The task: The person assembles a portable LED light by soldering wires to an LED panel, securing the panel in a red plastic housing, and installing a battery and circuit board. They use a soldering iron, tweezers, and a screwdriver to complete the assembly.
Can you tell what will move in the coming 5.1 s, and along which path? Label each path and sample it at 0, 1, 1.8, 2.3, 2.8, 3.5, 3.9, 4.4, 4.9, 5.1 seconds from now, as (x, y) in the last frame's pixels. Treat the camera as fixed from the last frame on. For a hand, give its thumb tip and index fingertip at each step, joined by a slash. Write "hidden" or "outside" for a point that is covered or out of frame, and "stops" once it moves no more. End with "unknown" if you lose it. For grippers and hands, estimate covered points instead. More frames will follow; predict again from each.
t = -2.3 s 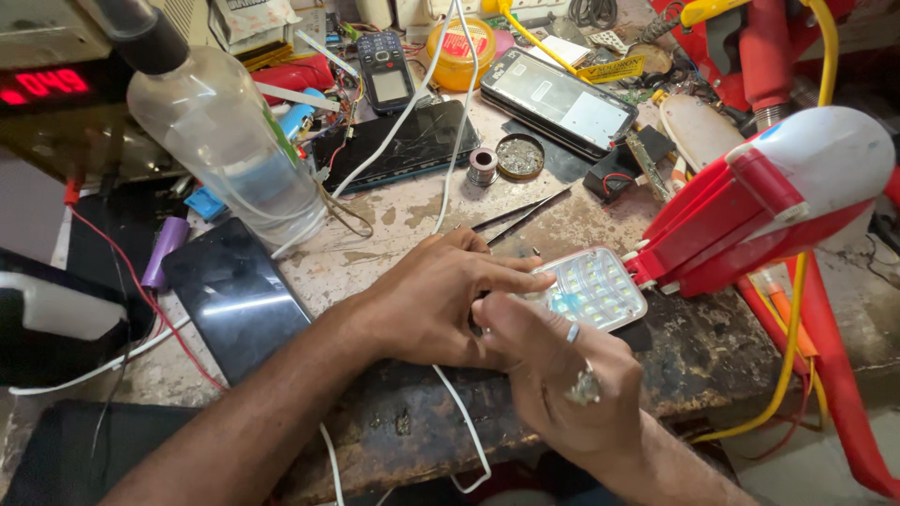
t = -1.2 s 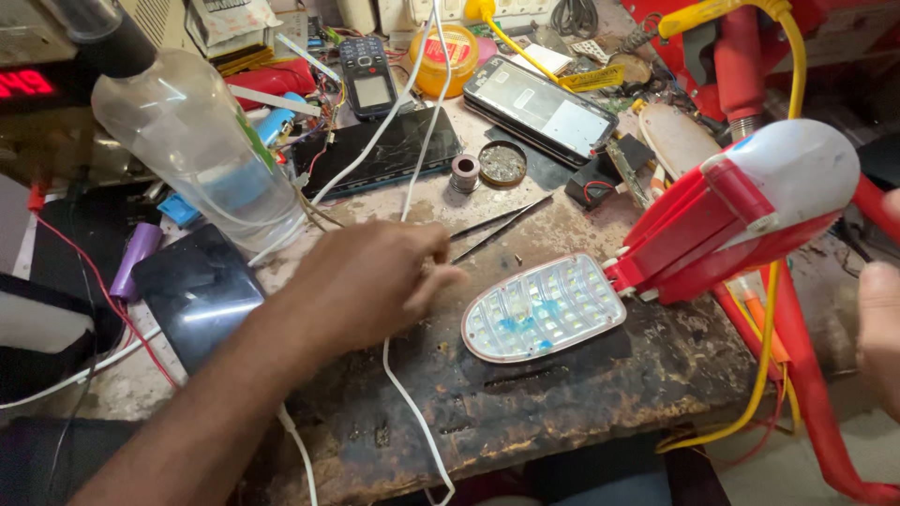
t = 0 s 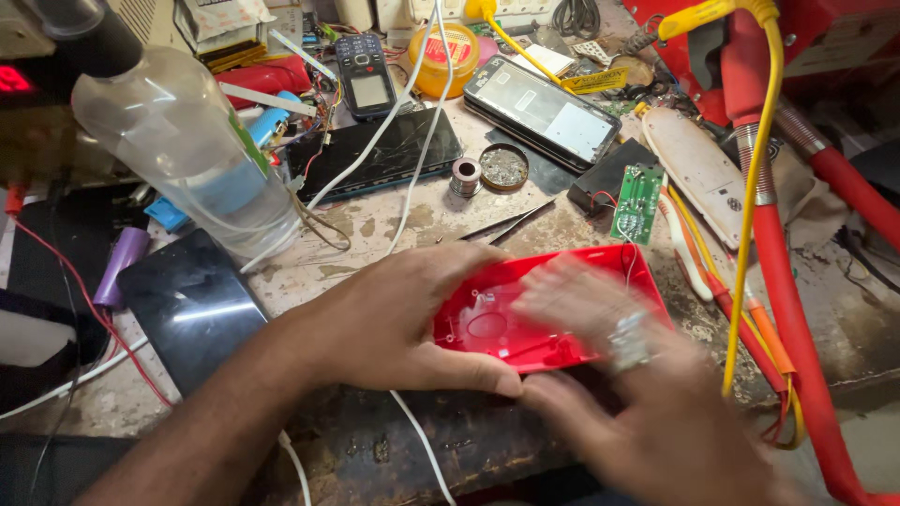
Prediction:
red and white folding LED lamp housing: (541, 309) (539, 327) (538, 326) (541, 324) (523, 329) (524, 330) (544, 325) stops
black rectangular battery: (609, 179) (609, 179) (589, 206) (630, 162) (511, 327) stops
small green and brown circuit board: (637, 202) (625, 238) (626, 231) (677, 254) hidden hidden (632, 298) (626, 294) (639, 336) (634, 342)
left hand: (494, 406)/(496, 267) (484, 427)/(499, 247) (476, 431)/(489, 272) (462, 424)/(493, 246) (470, 268)/(466, 254) (491, 312)/(494, 298) (488, 325)/(496, 292) (488, 344)/(499, 297) (495, 343)/(505, 299) (496, 343)/(499, 301)
right hand: (544, 356)/(544, 279) (659, 209)/(655, 210) (579, 193)/(638, 189) (639, 187)/(674, 110) (543, 358)/(528, 257) (537, 355)/(523, 260) (631, 280)/(618, 228) (656, 263)/(631, 223) (644, 295)/(622, 268) (631, 304)/(628, 285)

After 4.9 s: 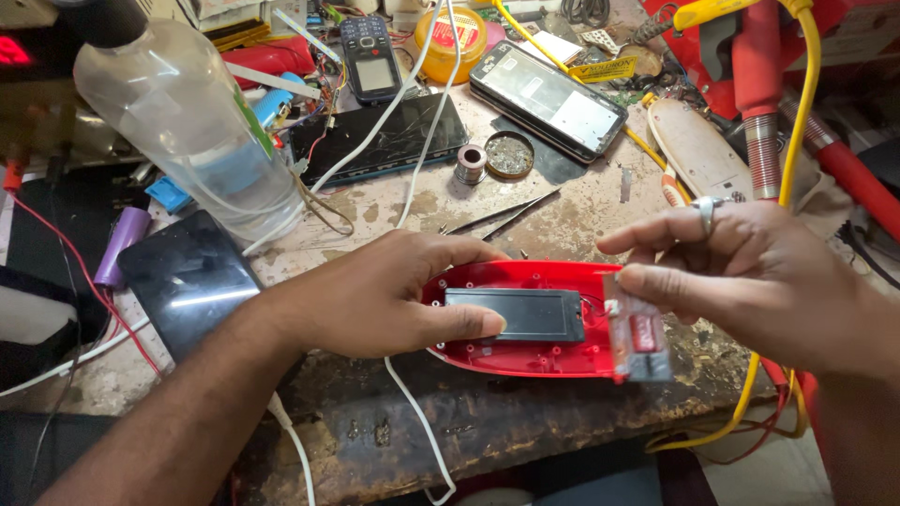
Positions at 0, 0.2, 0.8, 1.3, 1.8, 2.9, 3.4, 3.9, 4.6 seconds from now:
red and white folding LED lamp housing: (541, 319) (544, 320) (543, 319) (544, 320) (542, 320) (538, 318) (538, 318) (561, 329) (564, 333)
black rectangular battery: (515, 315) (515, 314) (512, 314) (513, 314) (511, 315) (510, 314) (509, 314) (548, 314) (548, 325)
small green and brown circuit board: (638, 329) (634, 334) (626, 322) (624, 323) (622, 324) (620, 321) (621, 321) (620, 330) (623, 343)
left hand: (496, 331)/(506, 289) (497, 331)/(501, 290) (495, 333)/(505, 287) (496, 333)/(503, 287) (495, 333)/(509, 286) (498, 332)/(503, 277) (495, 332)/(496, 269) (576, 412)/(612, 296) (566, 423)/(621, 316)
right hand: (645, 288)/(624, 260) (632, 296)/(629, 278) (619, 279)/(619, 255) (621, 277)/(624, 257) (616, 280)/(620, 260) (618, 282)/(621, 260) (614, 284)/(616, 260) (618, 293)/(622, 264) (640, 397)/(652, 346)

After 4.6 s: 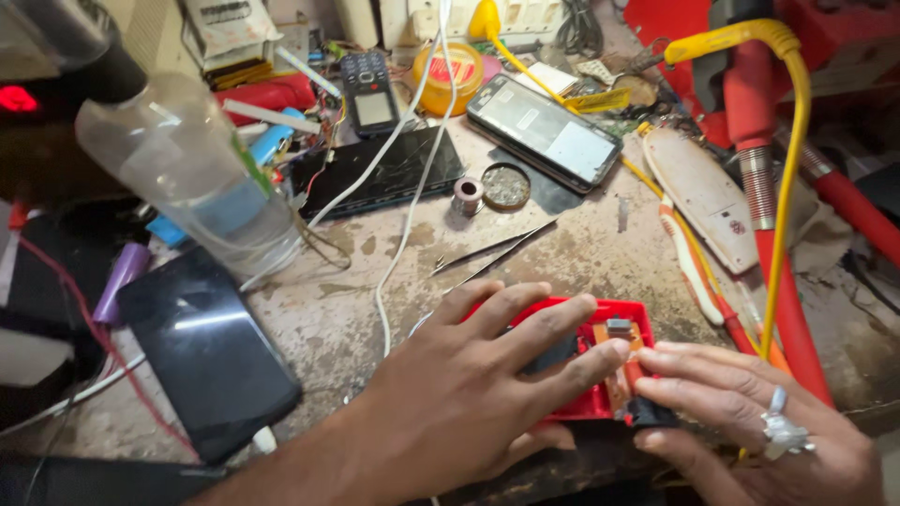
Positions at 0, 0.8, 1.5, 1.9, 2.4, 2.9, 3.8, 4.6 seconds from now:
red and white folding LED lamp housing: (565, 360) (561, 364) (560, 364) (559, 362) (558, 362) (560, 355) (557, 362) (559, 381)
black rectangular battery: (548, 354) (557, 366) (549, 363) (541, 357) (532, 350) (543, 362) (531, 360) (531, 360)
small green and brown circuit board: (626, 371) (610, 366) (611, 363) (608, 362) (613, 360) (603, 358) (619, 368) (607, 371)
left hand: (568, 455)/(622, 345) (556, 448)/(572, 297) (559, 444)/(594, 318) (561, 445)/(579, 339) (566, 456)/(584, 344) (588, 413)/(564, 321) (593, 388)/(563, 319) (564, 361)/(562, 354)
right hand: (644, 427)/(655, 375) (626, 423)/(632, 373) (624, 424)/(626, 369) (617, 423)/(632, 373) (637, 414)/(649, 369) (611, 417)/(624, 376) (636, 424)/(649, 393) (620, 422)/(636, 401)

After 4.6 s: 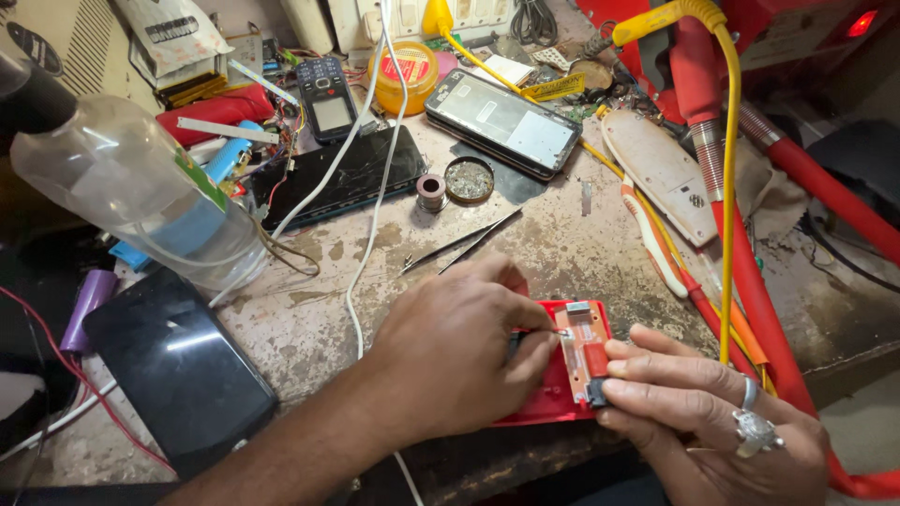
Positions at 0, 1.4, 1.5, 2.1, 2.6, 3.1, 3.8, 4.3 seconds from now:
left hand: (544, 348)/(543, 342) (522, 346)/(543, 332) (524, 355)/(540, 339) (547, 354)/(535, 332) (543, 351)/(532, 328) (546, 359)/(533, 339) (551, 363)/(541, 339) (539, 355)/(550, 336)
right hand: (603, 403)/(615, 381) (611, 410)/(618, 386) (606, 406)/(616, 383) (592, 409)/(593, 384) (608, 407)/(609, 390) (604, 420)/(609, 404) (610, 422)/(613, 419) (581, 429)/(601, 420)

